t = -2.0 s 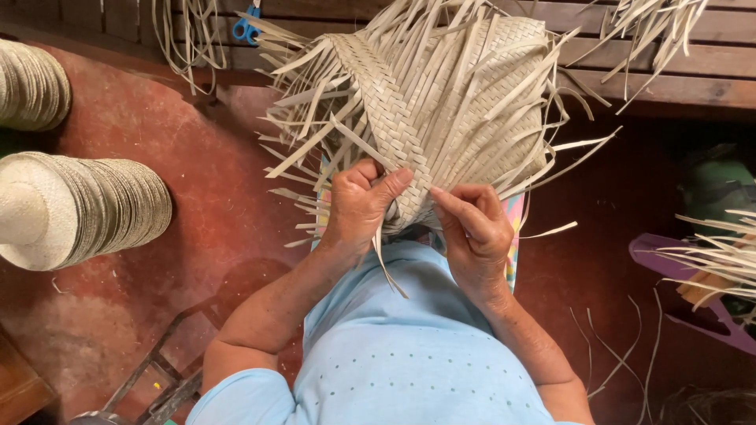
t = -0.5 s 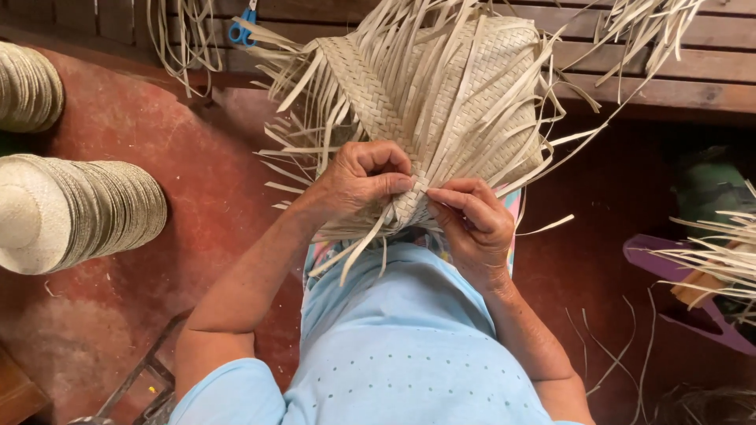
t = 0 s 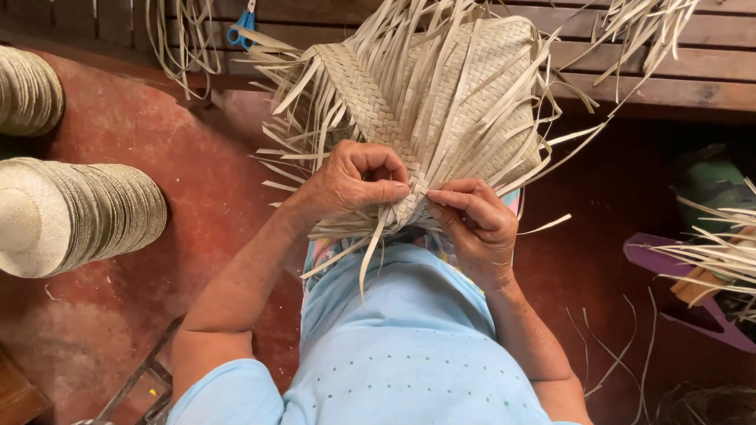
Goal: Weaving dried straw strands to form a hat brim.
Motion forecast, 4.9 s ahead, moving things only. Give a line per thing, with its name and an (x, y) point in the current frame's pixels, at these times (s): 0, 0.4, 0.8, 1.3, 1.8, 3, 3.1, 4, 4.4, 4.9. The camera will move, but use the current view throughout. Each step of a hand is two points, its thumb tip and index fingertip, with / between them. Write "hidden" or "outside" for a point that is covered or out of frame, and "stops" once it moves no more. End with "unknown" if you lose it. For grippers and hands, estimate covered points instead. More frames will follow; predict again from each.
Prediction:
left hand: (413, 196)/(408, 187) (407, 200)/(403, 193) (409, 198)/(408, 191) (411, 197)/(410, 190) (418, 190)/(414, 185) (408, 178)/(386, 204) (394, 166)/(379, 201) (396, 161)/(394, 182) (386, 166)/(390, 187) (402, 198)/(400, 192)
right hand: (426, 204)/(429, 193) (425, 203)/(427, 192) (427, 203)/(428, 192) (426, 204)/(427, 195) (433, 205)/(420, 198) (477, 231)/(458, 215) (476, 227)/(466, 207) (423, 207)/(410, 196) stops

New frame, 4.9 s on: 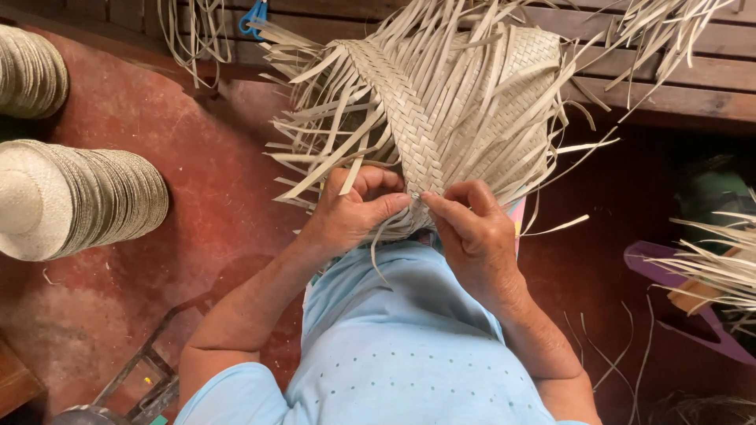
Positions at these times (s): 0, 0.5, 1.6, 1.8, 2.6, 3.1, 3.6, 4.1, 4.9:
left hand: (414, 200)/(411, 193) (411, 204)/(412, 194) (413, 196)/(409, 196) (409, 196)/(404, 199) (402, 200)/(402, 205) (417, 203)/(409, 211) (406, 197)/(424, 193) (408, 257)/(416, 258) (412, 195)/(410, 193)

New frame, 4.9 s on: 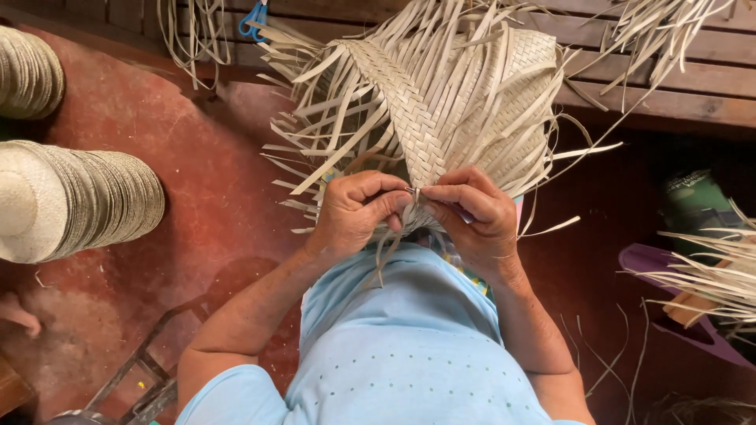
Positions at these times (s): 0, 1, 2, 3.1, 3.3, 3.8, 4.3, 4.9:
left hand: (411, 194)/(409, 192) (425, 195)/(423, 183) (420, 210)/(405, 190) (411, 182)/(396, 182) (406, 178)/(391, 176) (385, 172)/(401, 175) (412, 185)/(405, 187) (402, 171)/(395, 166)
right hand: (424, 201)/(424, 192) (434, 202)/(423, 193) (439, 198)/(413, 182) (475, 236)/(459, 223) (480, 244)/(462, 230) (500, 258)/(484, 242) (510, 269)/(511, 253) (442, 200)/(426, 188)

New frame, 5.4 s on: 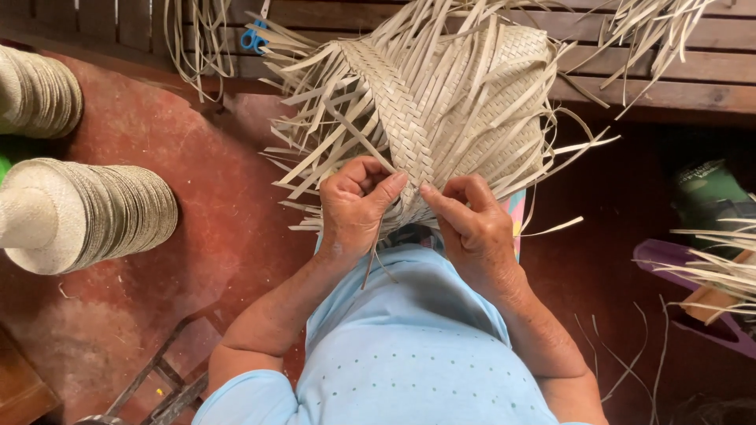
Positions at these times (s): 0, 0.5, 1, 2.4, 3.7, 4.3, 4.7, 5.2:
left hand: (405, 174)/(394, 171) (399, 185)/(393, 192) (404, 201)/(411, 197) (411, 192)/(408, 189) (426, 196)/(408, 203) (391, 165)/(384, 190) (417, 177)/(404, 174) (396, 157)/(376, 189)
right hand: (441, 201)/(422, 194) (424, 196)/(421, 189) (428, 197)/(425, 190) (425, 198)/(424, 192) (440, 206)/(416, 191) (502, 239)/(486, 224) (495, 245)/(503, 220) (449, 206)/(436, 198)

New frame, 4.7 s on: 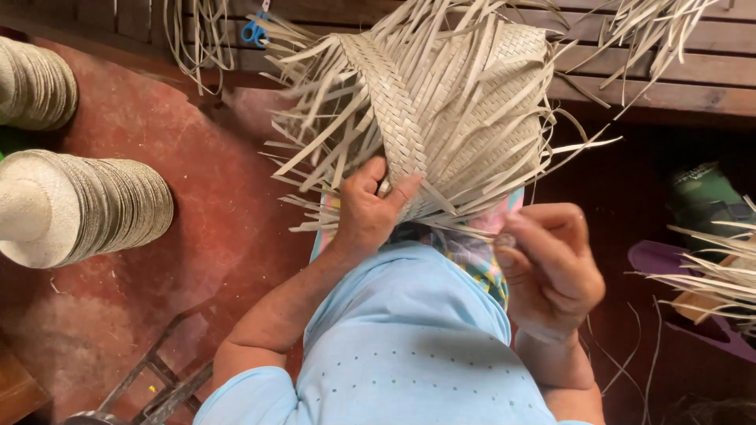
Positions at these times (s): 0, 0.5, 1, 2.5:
left hand: (419, 178)/(405, 175) (398, 158)/(377, 190) (400, 161)/(379, 189) (404, 183)/(435, 181)
right hand: (496, 249)/(504, 224) (451, 208)/(437, 200) (446, 206)/(432, 202) (434, 201)/(435, 193)

